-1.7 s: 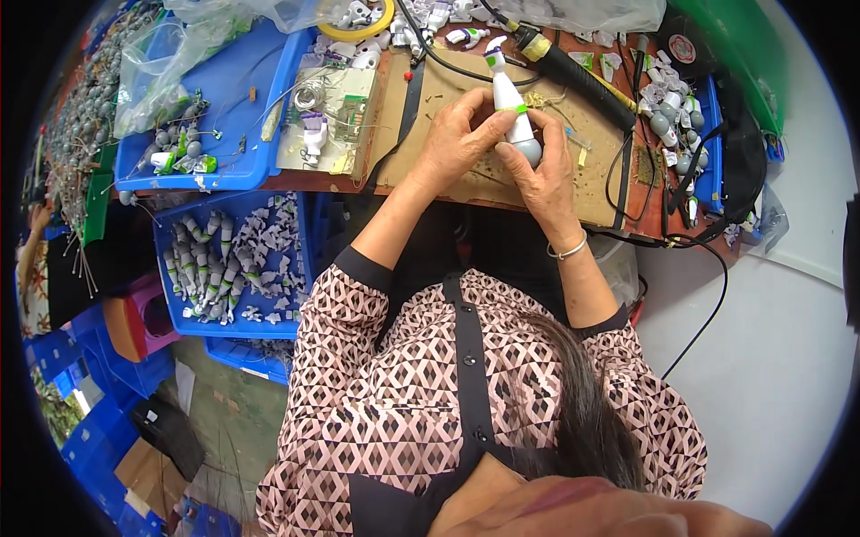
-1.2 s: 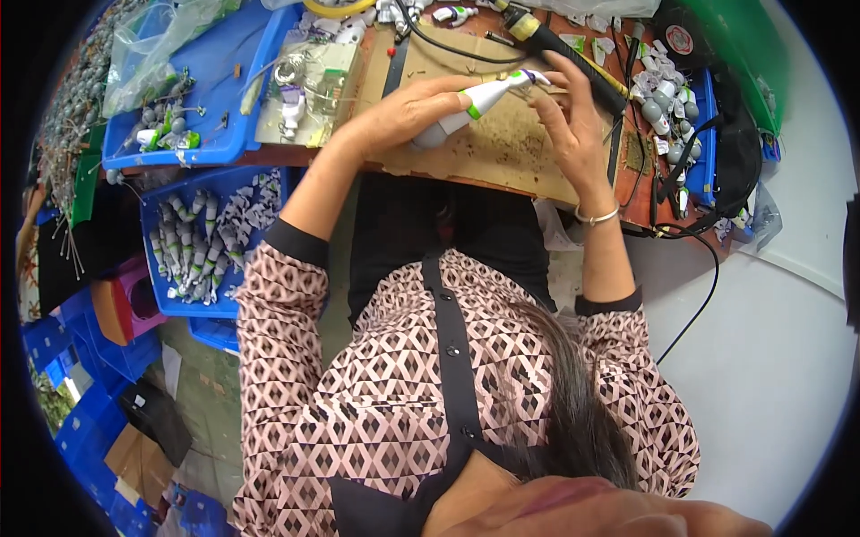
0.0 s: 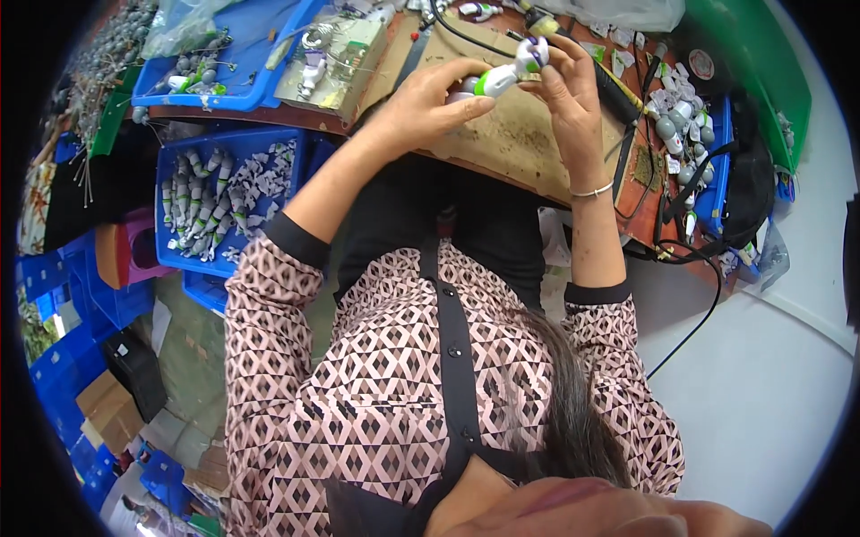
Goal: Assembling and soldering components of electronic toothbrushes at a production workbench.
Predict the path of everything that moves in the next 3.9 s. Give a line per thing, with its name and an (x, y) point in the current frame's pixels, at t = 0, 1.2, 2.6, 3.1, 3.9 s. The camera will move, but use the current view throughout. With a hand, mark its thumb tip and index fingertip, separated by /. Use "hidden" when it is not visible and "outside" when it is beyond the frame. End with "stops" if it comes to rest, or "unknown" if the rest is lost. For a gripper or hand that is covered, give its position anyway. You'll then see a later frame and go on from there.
white and green toothbrush body with gray base: (489, 83) (365, 89) (342, 76) (343, 43) (361, 25)
left hand: (490, 104)/(485, 70) (368, 104)/(360, 66) (334, 78)/(334, 53) (346, 35)/(345, 28) (367, 37)/(357, 12)
right hand: (551, 64)/(547, 38) (418, 75)/(400, 80) (384, 54)/(393, 76) (405, 28)/(401, 35) (382, 48)/(380, 52)

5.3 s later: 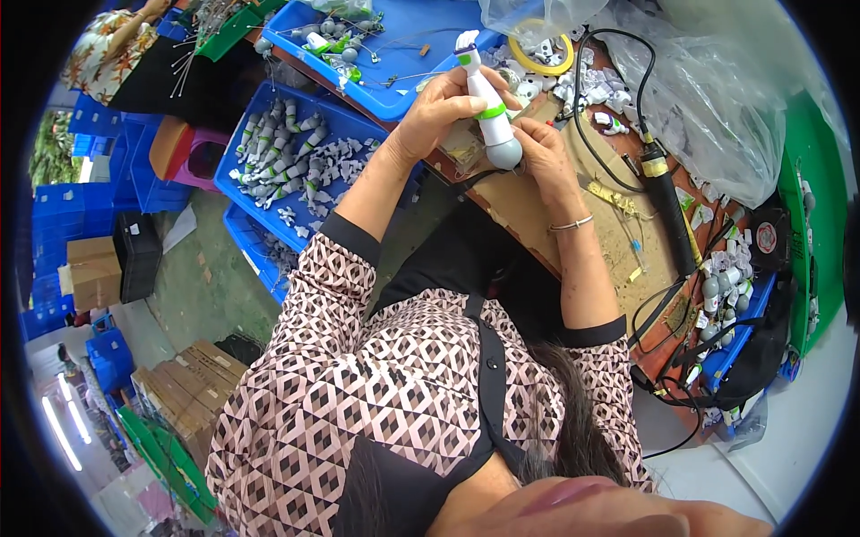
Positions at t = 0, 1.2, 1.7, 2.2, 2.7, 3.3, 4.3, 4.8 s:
white and green toothbrush body with gray base: (488, 107) (533, 178) (531, 187) (534, 194) (540, 206) (532, 195) (528, 201) (528, 203)
left hand: (480, 101)/(503, 85) (546, 188)/(540, 169) (538, 195)/(529, 181) (551, 209)/(549, 180) (543, 195)/(556, 204) (551, 212)/(544, 206) (547, 190)/(542, 205) (537, 173)/(547, 200)
right hand: (508, 127)/(497, 132) (563, 172)/(570, 156) (555, 168)/(564, 183) (572, 164)/(568, 169) (588, 183)/(577, 172) (571, 185)/(568, 178) (571, 164)/(557, 168) (584, 161)/(561, 157)

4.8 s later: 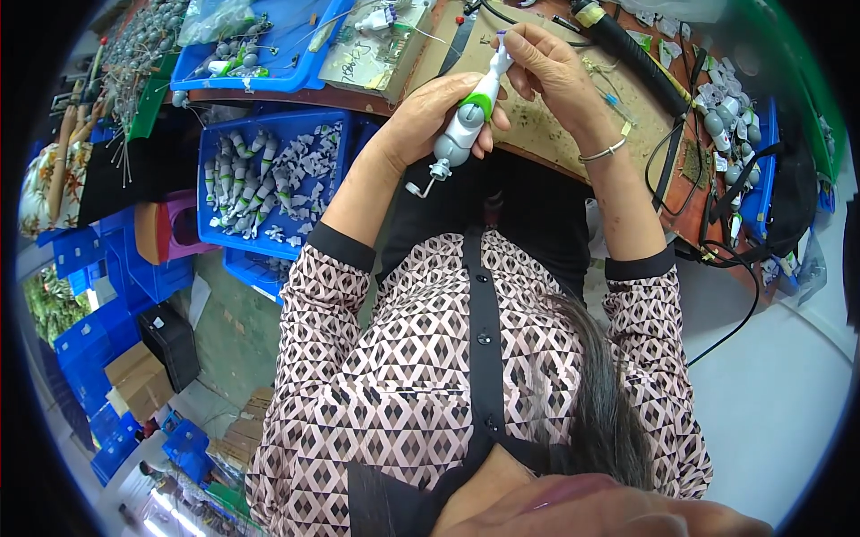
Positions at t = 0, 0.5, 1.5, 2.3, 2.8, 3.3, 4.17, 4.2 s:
white and green toothbrush body with gray base: (476, 107) (433, 101) (342, 175) (349, 181) (349, 188) (363, 190) (363, 196) (361, 197)
left hand: (469, 73)/(497, 96) (405, 87)/(428, 71) (311, 169)/(323, 151) (303, 170)/(312, 152) (315, 171)/(323, 157) (290, 217)/(293, 195) (301, 197)/(293, 188) (297, 195)/(288, 187)
right hand: (510, 37)/(488, 46) (462, 75)/(446, 84) (362, 195)/(365, 186) (380, 171)/(368, 192) (361, 188)/(357, 207) (368, 194)/(366, 210) (365, 211)/(368, 215) (364, 211)/(368, 216)

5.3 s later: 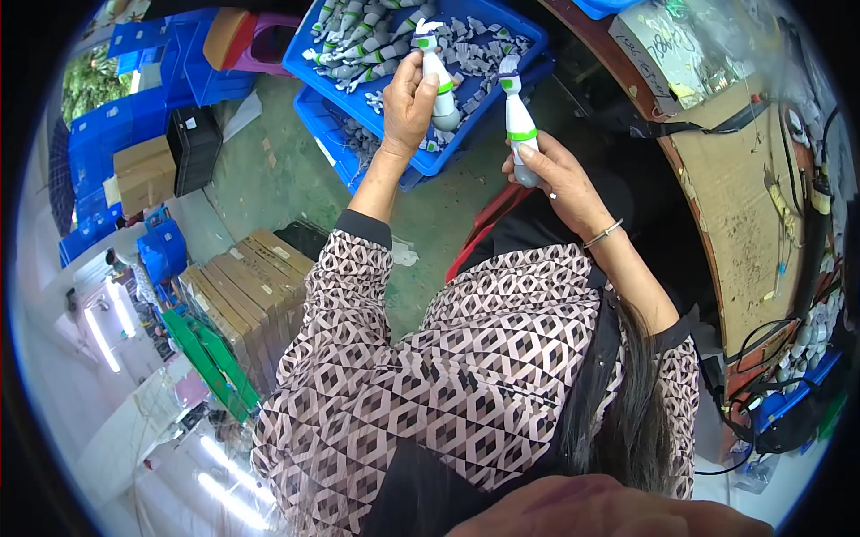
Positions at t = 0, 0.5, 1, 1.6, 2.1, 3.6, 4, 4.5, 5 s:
white and green toothbrush body with gray base: (520, 126) (520, 126) (528, 132) (534, 160) (530, 165) (530, 126) stops
white and green toothbrush body with gray base: (438, 81) (438, 83) (434, 99) (434, 99) (434, 99) hidden hidden hidden hidden
left hand: (433, 74)/(432, 57) (427, 72)/(434, 53) (434, 101)/(427, 84) (399, 75)/(384, 66) (359, 76)/(359, 77) (471, 98)/(504, 83) (471, 99)/(502, 76) stops
right hand: (523, 146)/(509, 146) (522, 144)/(509, 146) (534, 155)/(515, 155) (539, 179)/(518, 180) (536, 184)/(515, 185) (536, 147)/(510, 139) (537, 148)/(510, 137) (541, 150)/(510, 139) (528, 153)/(509, 137)

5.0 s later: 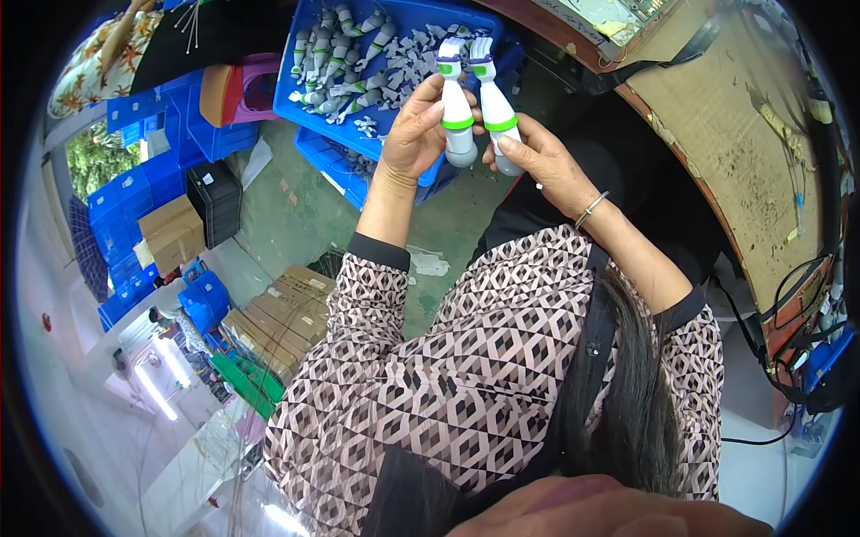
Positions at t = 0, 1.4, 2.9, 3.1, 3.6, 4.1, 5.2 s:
white and green toothbrush body with gray base: (499, 114) (426, 120) hidden hidden hidden hidden hidden
white and green toothbrush body with gray base: (457, 113) (415, 93) hidden hidden hidden hidden hidden
left hand: (436, 103)/(456, 73) (395, 89)/(410, 85) (386, 93)/(379, 93) (346, 43)/(346, 38) outside outside unknown
right hand: (500, 138)/(484, 128) (533, 141)/(540, 94) (532, 173)/(529, 153) (535, 172)/(533, 154) (529, 173)/(529, 158) (532, 179)/(535, 170) (531, 177)/(534, 169)

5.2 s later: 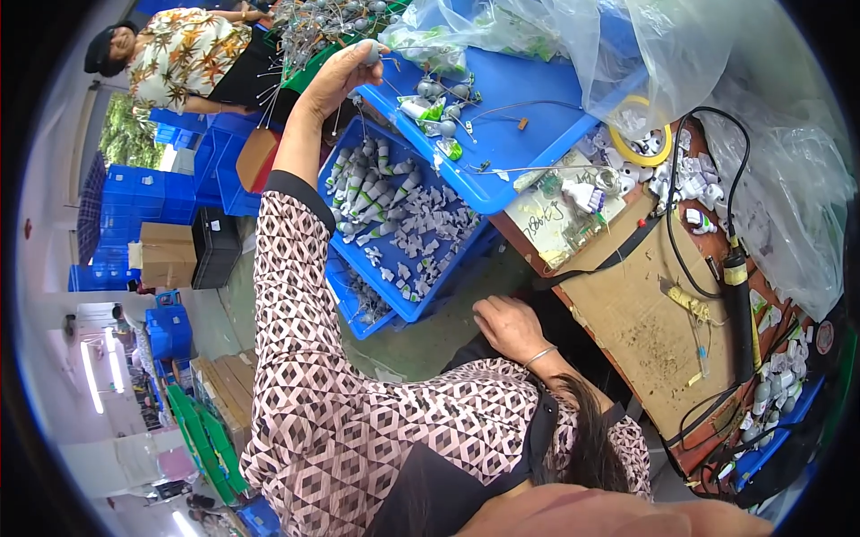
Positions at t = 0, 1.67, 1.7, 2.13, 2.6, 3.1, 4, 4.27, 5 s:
gray ball joint with wire: (371, 52) (375, 46) (374, 46) (381, 59) (387, 48) (618, 199) (653, 235) stops
gray ball joint with wire: (447, 128) (472, 110) (469, 101) (482, 48) (522, 49) (722, 238) (635, 286) (632, 271) (626, 261)
small green and white plastic shell: (450, 149) (455, 118) (449, 108) (457, 56) (496, 35) (717, 215) hidden hidden hidden
left hand: (364, 43)/(387, 51) (352, 39)/(390, 37) (351, 40)/(390, 37) (363, 50)/(388, 48) (371, 51)/(403, 33) (614, 214)/(628, 191) (620, 288)/(650, 274) (619, 271)/(636, 266) (614, 264)/(631, 258)
right hand: (480, 318)/(483, 313) (482, 125)/(476, 106) (477, 118)/(475, 98) (478, 63)/(486, 45) (541, 48)/(521, 56) (728, 251)/(718, 233) (636, 296)/(646, 277) (668, 301)/(679, 284) (778, 263)/(783, 254)

